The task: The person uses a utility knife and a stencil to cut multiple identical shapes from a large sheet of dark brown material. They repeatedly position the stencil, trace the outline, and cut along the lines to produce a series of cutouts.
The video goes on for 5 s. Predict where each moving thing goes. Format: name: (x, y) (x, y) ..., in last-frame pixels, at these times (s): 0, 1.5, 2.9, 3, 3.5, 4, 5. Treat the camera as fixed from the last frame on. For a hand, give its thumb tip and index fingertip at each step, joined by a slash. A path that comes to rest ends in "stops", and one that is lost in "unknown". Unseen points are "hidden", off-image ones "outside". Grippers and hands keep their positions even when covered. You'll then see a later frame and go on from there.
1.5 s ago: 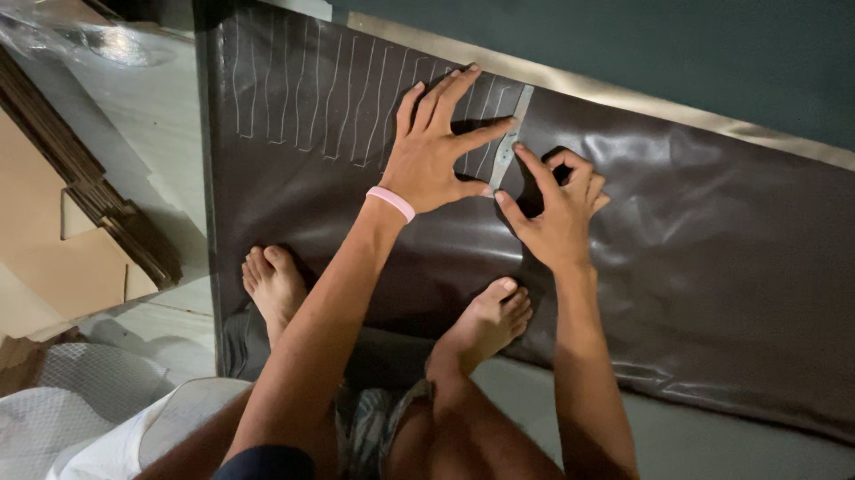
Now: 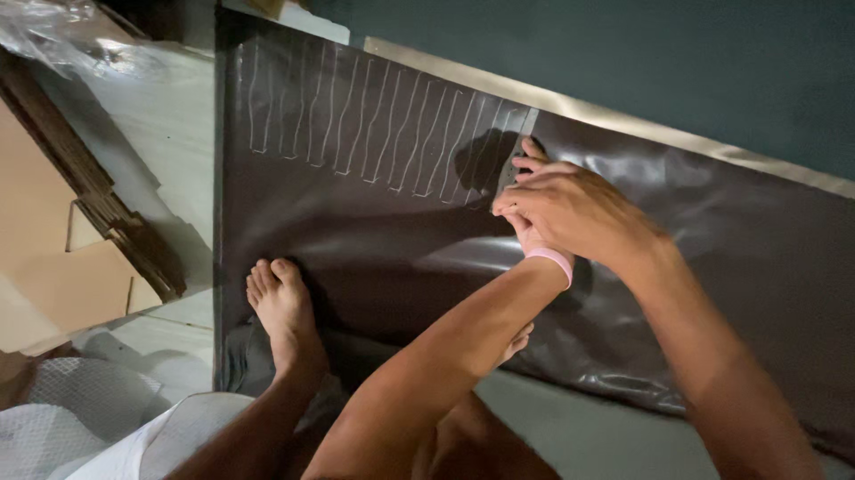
narrow grey stencil: (517, 155) (515, 160) (539, 166) (539, 167) (539, 167) (549, 141) (536, 163)
thin silver marking pen: (509, 208) (527, 194) (593, 204) (599, 207) (602, 205) (625, 170) (581, 119)
left hand: (505, 205)/(521, 164) (490, 210)/(516, 127) (515, 217)/(549, 142) (516, 217)/(550, 142) (516, 220)/(552, 144) (513, 189)/(557, 144) (531, 205)/(572, 163)
right hand: (521, 219)/(504, 212) (549, 219)/(538, 205) (611, 216)/(603, 202) (613, 216)/(604, 202) (619, 215)/(610, 200) (646, 182)/(632, 170) (615, 132)/(595, 123)

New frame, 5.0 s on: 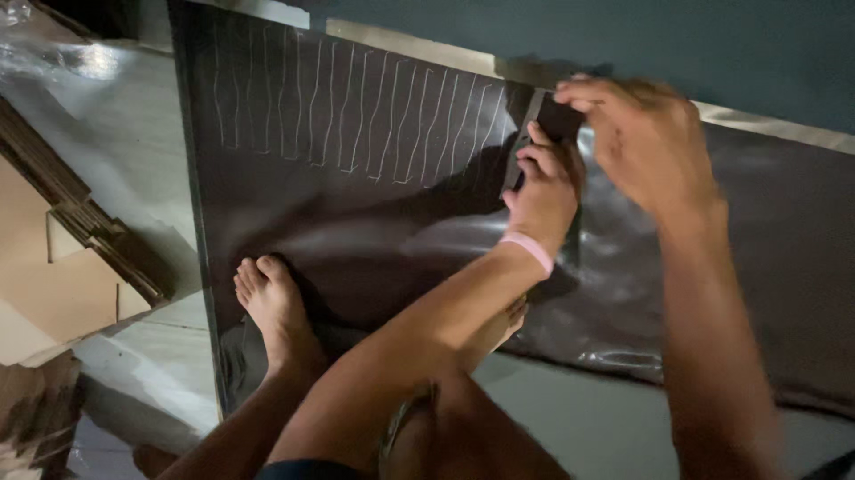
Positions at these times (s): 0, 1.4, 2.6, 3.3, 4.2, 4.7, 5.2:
narrow grey stencil: (522, 141) (527, 147) (550, 151) (550, 146) (552, 153) stops
thin silver marking pen: (561, 91) (572, 164) (648, 154) (543, 195) (585, 135) (554, 218) (572, 173)
left hand: (519, 185)/(558, 139) (508, 196)/(536, 123) (530, 203)/(555, 135) (537, 204)/(545, 192) (529, 171)/(555, 139) (527, 193)/(554, 137) (532, 195)/(556, 138)
right hand: (597, 102)/(575, 94) (592, 179)/(582, 164) (664, 161)/(654, 152) (548, 205)/(541, 201) (605, 162)/(593, 142) (581, 233)/(569, 218) (584, 187)/(584, 177)

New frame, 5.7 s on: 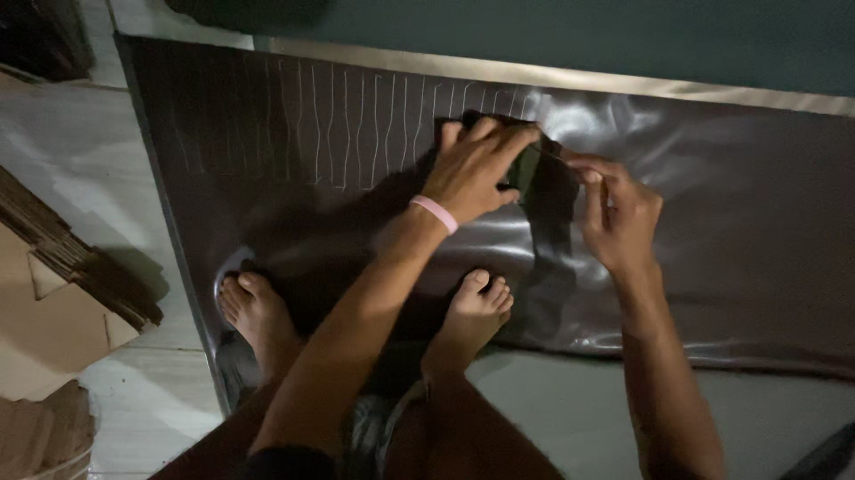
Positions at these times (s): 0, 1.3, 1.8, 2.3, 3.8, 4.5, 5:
narrow grey stencil: (528, 151) (539, 146) (540, 131) (540, 143) (539, 145) (537, 149) (566, 149)
thin silver marking pen: (569, 163) (624, 177) (650, 126) (532, 186) (544, 215) (563, 169) (635, 173)
left hand: (517, 199)/(536, 133) (520, 199)/(538, 127) (547, 170)/(556, 144) (558, 189)/(561, 152) (523, 185)/(547, 129) (521, 191)/(540, 122) (553, 196)/(578, 122)
right hand: (587, 167)/(579, 160) (642, 179)/(631, 170) (669, 133)/(653, 125) (538, 208)/(525, 192) (562, 230)/(554, 215) (582, 181)/(571, 169) (652, 173)/(643, 166)

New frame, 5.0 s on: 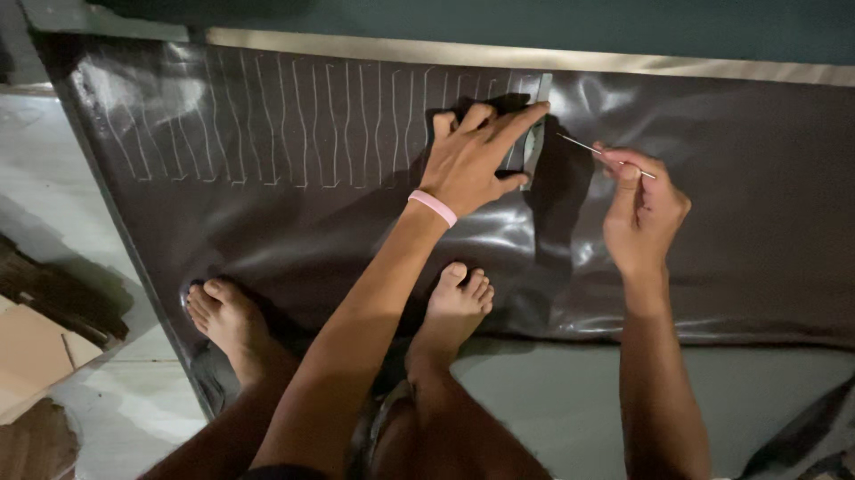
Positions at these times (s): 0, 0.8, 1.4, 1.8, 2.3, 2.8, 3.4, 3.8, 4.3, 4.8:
narrow grey stencil: (536, 133) (534, 133) (535, 129) (534, 130) (530, 127) (536, 136) (536, 138) (535, 138) (533, 134) (557, 139)
thin silver marking pen: (607, 156) (612, 159) (531, 178) (533, 174) (581, 73) (604, 155) (548, 215) (553, 201) (564, 160) (647, 226)
left hand: (526, 183)/(546, 104) (523, 185)/(542, 108) (528, 178)/(547, 134) (524, 182)/(548, 137) (537, 163)/(561, 128) (524, 181)/(542, 120) (520, 183)/(539, 117) (520, 182)/(536, 124) (518, 181)/(535, 118) (537, 183)/(556, 117)
right hand: (624, 156)/(614, 149) (628, 163)/(619, 155) (542, 202)/(530, 188) (540, 195)/(525, 182) (619, 80)/(594, 75) (620, 178)/(615, 154) (559, 237)/(552, 213) (572, 225)/(561, 201) (577, 171)/(569, 153) (666, 238)/(653, 222)

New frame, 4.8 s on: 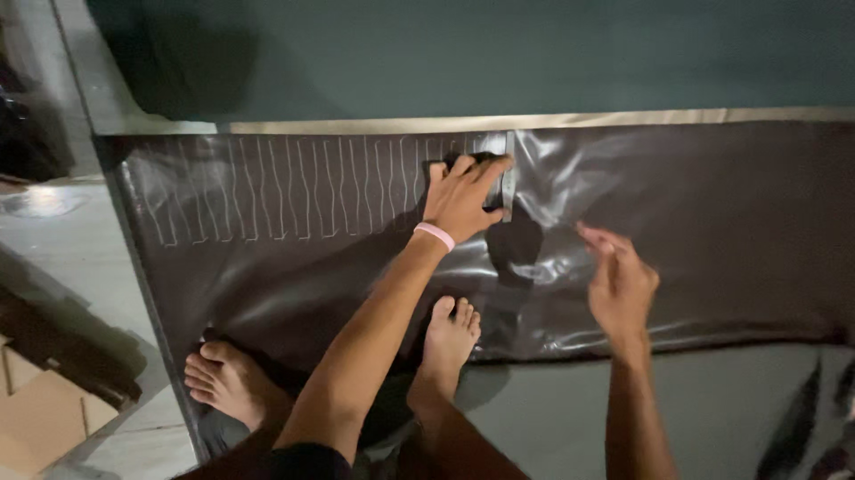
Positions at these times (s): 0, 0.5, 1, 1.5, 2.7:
thin silver marking pen: (589, 236) (656, 341) (642, 254) (602, 202) (531, 135)
left hand: (500, 216)/(505, 163) (505, 210)/(513, 156) (507, 218)/(511, 162) (506, 217)/(512, 160) (515, 201)/(534, 162)
right hand: (604, 243)/(593, 232) (672, 354)/(665, 340) (657, 256)/(642, 244) (618, 201)/(603, 191) (547, 138)/(531, 134)

